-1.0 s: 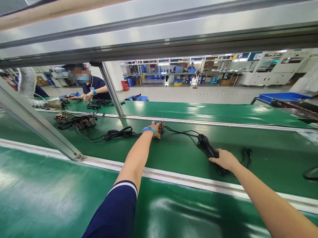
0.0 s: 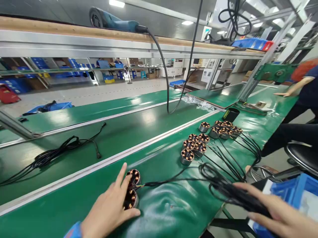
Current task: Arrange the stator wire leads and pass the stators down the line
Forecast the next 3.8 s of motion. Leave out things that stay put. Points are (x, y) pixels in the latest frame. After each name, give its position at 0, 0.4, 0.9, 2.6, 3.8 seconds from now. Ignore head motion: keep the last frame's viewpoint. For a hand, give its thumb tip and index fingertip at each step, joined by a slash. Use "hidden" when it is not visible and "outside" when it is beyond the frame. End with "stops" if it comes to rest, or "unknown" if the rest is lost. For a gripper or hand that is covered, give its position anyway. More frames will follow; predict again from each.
pair of copper-wound stators with black cables: (131, 188) (133, 200) hidden (160, 176) (154, 169)
cluster of stators with black leads: (194, 147) (194, 147) (199, 141) (206, 137) hidden
left hand: (134, 203)/(133, 175) (181, 166)/(181, 141) (198, 162)/(201, 140) (166, 197)/(158, 183) (126, 185)/(120, 176)
right hand: (246, 217)/(232, 191) (232, 198)/(247, 185) (250, 172)/(248, 163) (203, 157)/(202, 144) (133, 140)/(129, 135)

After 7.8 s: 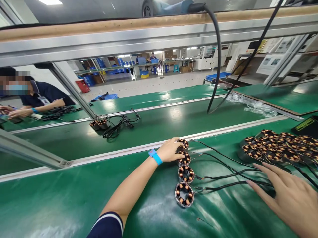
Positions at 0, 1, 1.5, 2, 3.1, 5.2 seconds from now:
pair of copper-wound stators with black cables: (183, 152) (186, 159) stops
pair of copper-wound stators with black cables: (99, 124) (99, 124) (99, 124) (111, 122) (66, 197) (166, 204)
left hand: (183, 157)/(184, 146) (182, 162)/(182, 156) (166, 198)/(165, 187) (124, 129)/(121, 124) (88, 206)/(84, 207) (162, 231)/(159, 216)
right hand: (253, 184)/(257, 166) (233, 142)/(229, 136) unknown

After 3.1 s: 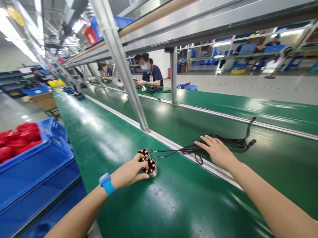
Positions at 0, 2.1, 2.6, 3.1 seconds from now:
pair of copper-wound stators with black cables: (148, 163) outside outside outside
left hand: (150, 175)/(147, 171) outside outside outside

